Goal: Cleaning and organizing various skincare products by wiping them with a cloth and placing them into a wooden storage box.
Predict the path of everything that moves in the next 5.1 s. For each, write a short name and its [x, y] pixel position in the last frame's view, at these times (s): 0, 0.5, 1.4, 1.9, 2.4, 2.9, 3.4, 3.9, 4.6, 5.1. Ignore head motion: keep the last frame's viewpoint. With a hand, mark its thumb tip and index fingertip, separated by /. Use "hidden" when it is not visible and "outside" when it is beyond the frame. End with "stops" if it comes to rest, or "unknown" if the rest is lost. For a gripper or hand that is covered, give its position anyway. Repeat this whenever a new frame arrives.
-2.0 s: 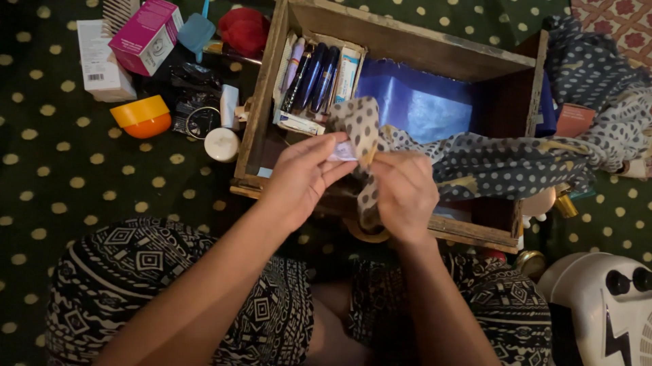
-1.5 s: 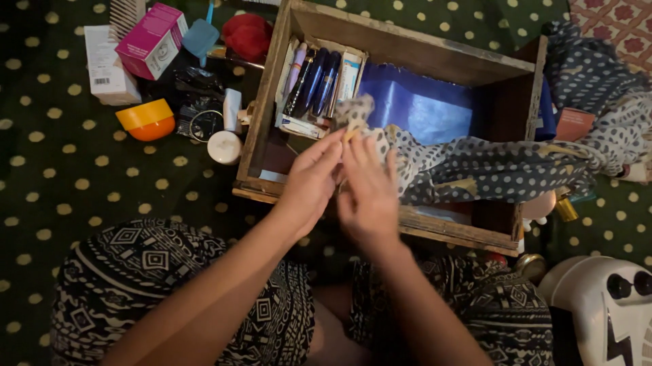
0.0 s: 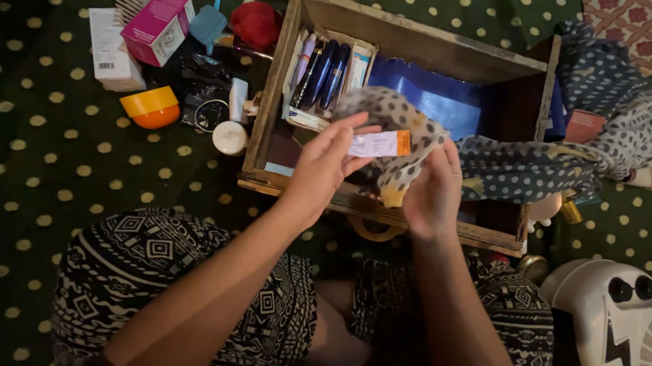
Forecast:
polka-dot scarf cloth: [484, 168] [482, 168] [469, 172] [480, 183] [481, 190] [463, 197] [428, 198] [430, 208] [452, 203] [429, 180]
lavender tube with orange end: [377, 144] [395, 171] [313, 80] [337, 68] stops
red teddy bear: [256, 25] [256, 25] [256, 25] [256, 25] [256, 25] [256, 25] outside outside stops
small blue plastic case: [208, 25] [208, 25] [208, 25] [208, 25] [208, 25] [208, 25] [208, 25] [208, 25] [213, 18] [216, 13]
left hand: [347, 131]/[366, 115] [383, 179]/[378, 170] [305, 97]/[311, 105] [326, 74]/[324, 75] [335, 79]/[333, 78] outside/[233, 7] [269, 33]/[280, 16] [248, 46]/[256, 42] [223, 38]/[232, 22] [233, 42]/[197, 18]
right hand: [433, 141]/[432, 132] [426, 144]/[418, 137] [328, 245]/[313, 235] [312, 267]/[301, 273] [317, 272]/[305, 275] [308, 274]/[311, 280] [324, 264]/[312, 253] [331, 257]/[328, 261] [322, 256]/[319, 263] [334, 235]/[308, 241]

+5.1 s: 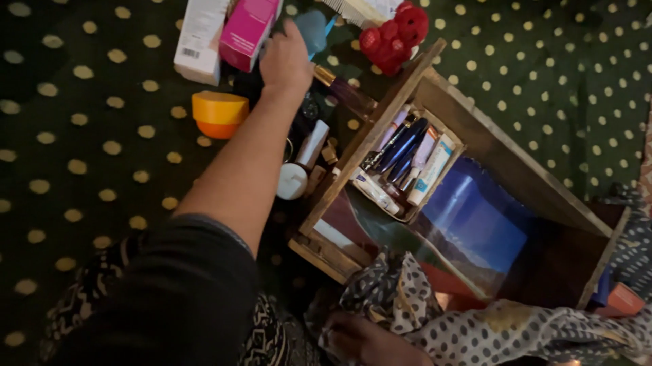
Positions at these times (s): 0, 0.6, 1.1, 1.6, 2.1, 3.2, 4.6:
polka-dot scarf cloth: [494, 327] [510, 339] [560, 357] [580, 364] [554, 337] [559, 336] [560, 339]
thin light-blue eyebrow razor: hidden [283, 10] [380, 151] [470, 281] [480, 282] [470, 282] [443, 220]
small blue plastic case: [311, 30] [350, 39] stops
left hand: [313, 64]/[290, 27] [288, 17]/outside [428, 282]/[432, 273] [445, 280]/[454, 274] [426, 282]/[434, 281] [448, 286]/[450, 294] [455, 257]/[447, 251]
right hand: [377, 349]/[326, 318] [339, 351]/[311, 338] [442, 279]/[449, 280] [501, 278]/[513, 282] [450, 278]/[434, 285] [506, 271]/[489, 267] [421, 277]/[419, 274]

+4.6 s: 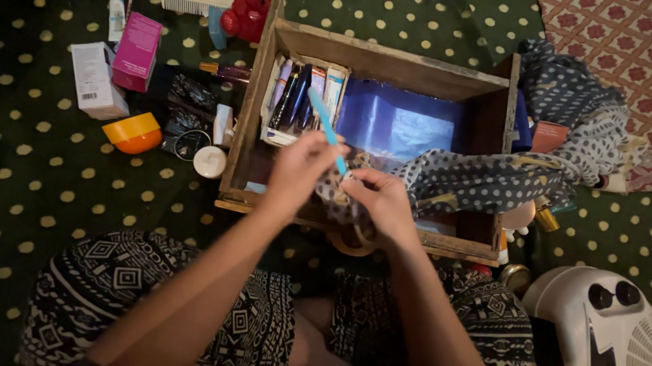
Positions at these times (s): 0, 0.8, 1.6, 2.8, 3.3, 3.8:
polka-dot scarf cloth: [469, 181] [474, 180] [469, 180] [462, 177] [457, 168] [458, 177]
thin light-blue eyebrow razor: [328, 129] [370, 168] [370, 174] [378, 170] [334, 122] [304, 90]
left hand: [343, 151]/[341, 152] [361, 173]/[365, 168] [358, 180]/[360, 187] [360, 185]/[365, 195] [319, 147]/[322, 149] [294, 106]/[295, 107]
right hand: [342, 186]/[341, 185] [381, 164]/[384, 152] [395, 153]/[390, 159] [398, 156]/[387, 160] [436, 156]/[416, 146] [401, 163]/[377, 161]

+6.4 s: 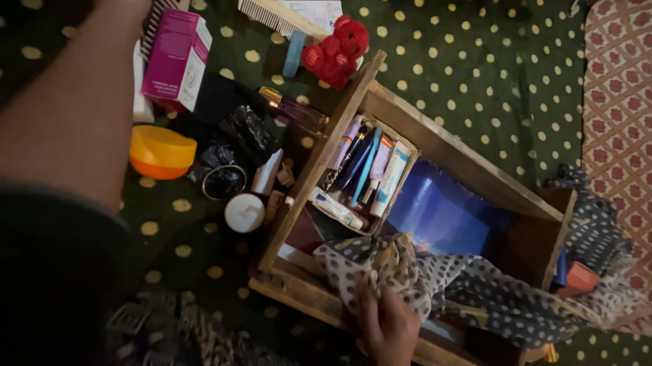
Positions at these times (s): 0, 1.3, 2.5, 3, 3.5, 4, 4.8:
polka-dot scarf cloth: [479, 295] [538, 355] [529, 353] [508, 333] [505, 332] [502, 328] [511, 336]
cream-white tube with blue label: hidden [368, 256] hidden hidden [391, 272] hidden hidden
right hand: [370, 293]/[376, 311] [382, 308]/[386, 286] [357, 320]/[386, 273] [363, 287]/[385, 258] [377, 280]/[389, 249] [368, 286]/[378, 257] [368, 286]/[381, 259]

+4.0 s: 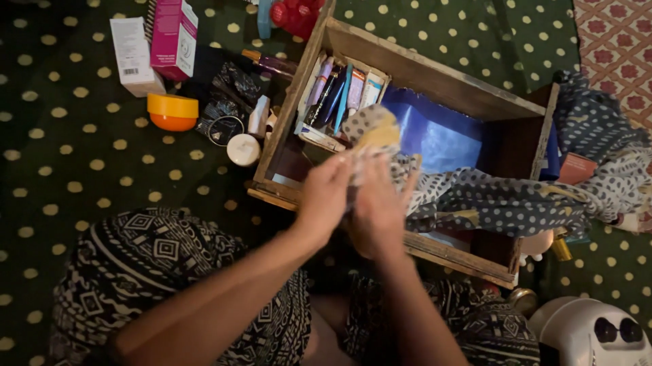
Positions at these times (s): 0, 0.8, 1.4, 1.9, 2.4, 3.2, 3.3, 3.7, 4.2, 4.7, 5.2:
polka-dot scarf cloth: [479, 198] [488, 203] [491, 200] [494, 203] [496, 204] [509, 204] [506, 202] [500, 204] [499, 204] [509, 208] [495, 203]
cream-white tube with blue label: hidden hidden [360, 154] [363, 170] [367, 186] [374, 151] [372, 150] [321, 127] [369, 204] [400, 189] hidden
left hand: [355, 162]/[362, 156] [364, 159]/[373, 155] [361, 158]/[366, 157] [368, 177]/[370, 178] [380, 168]/[381, 169] [382, 161]/[385, 142] [382, 166]/[386, 148] [313, 109]/[332, 132] [386, 180]/[360, 185] [389, 178]/[374, 202] [367, 154]/[365, 180]
right hand: [357, 188]/[361, 161] [355, 187]/[362, 161] [360, 188]/[370, 164] [370, 183]/[377, 165] [367, 192]/[365, 202] [373, 181]/[364, 193] [373, 182]/[364, 203] [372, 180]/[376, 211] [377, 181]/[369, 184] [434, 171]/[428, 171] [377, 184]/[373, 160]

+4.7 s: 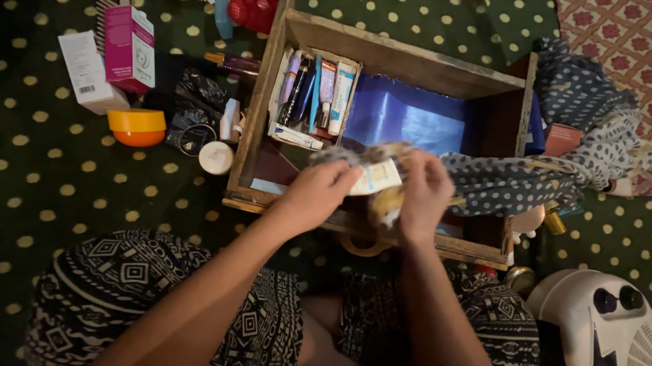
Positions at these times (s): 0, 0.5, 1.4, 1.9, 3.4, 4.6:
polka-dot scarf cloth: [489, 185] [474, 182] [465, 179] [497, 158] [446, 183] [400, 172]
cream-white tube with blue label: [375, 178] hidden hidden [313, 132] stops
red teddy bear: [253, 12] [253, 12] [253, 12] [253, 12] [253, 12] [205, 33]
left hand: [361, 168]/[350, 194] [337, 145]/[339, 172] [346, 155]/[354, 158] [299, 114]/[295, 127] [180, 86]/[179, 89] [224, 7]/outside
right hand: [410, 155]/[405, 156] [354, 175]/[347, 150] [359, 187]/[354, 158] [553, 181]/[576, 155] [347, 215]/[355, 226] [342, 201]/[352, 221]

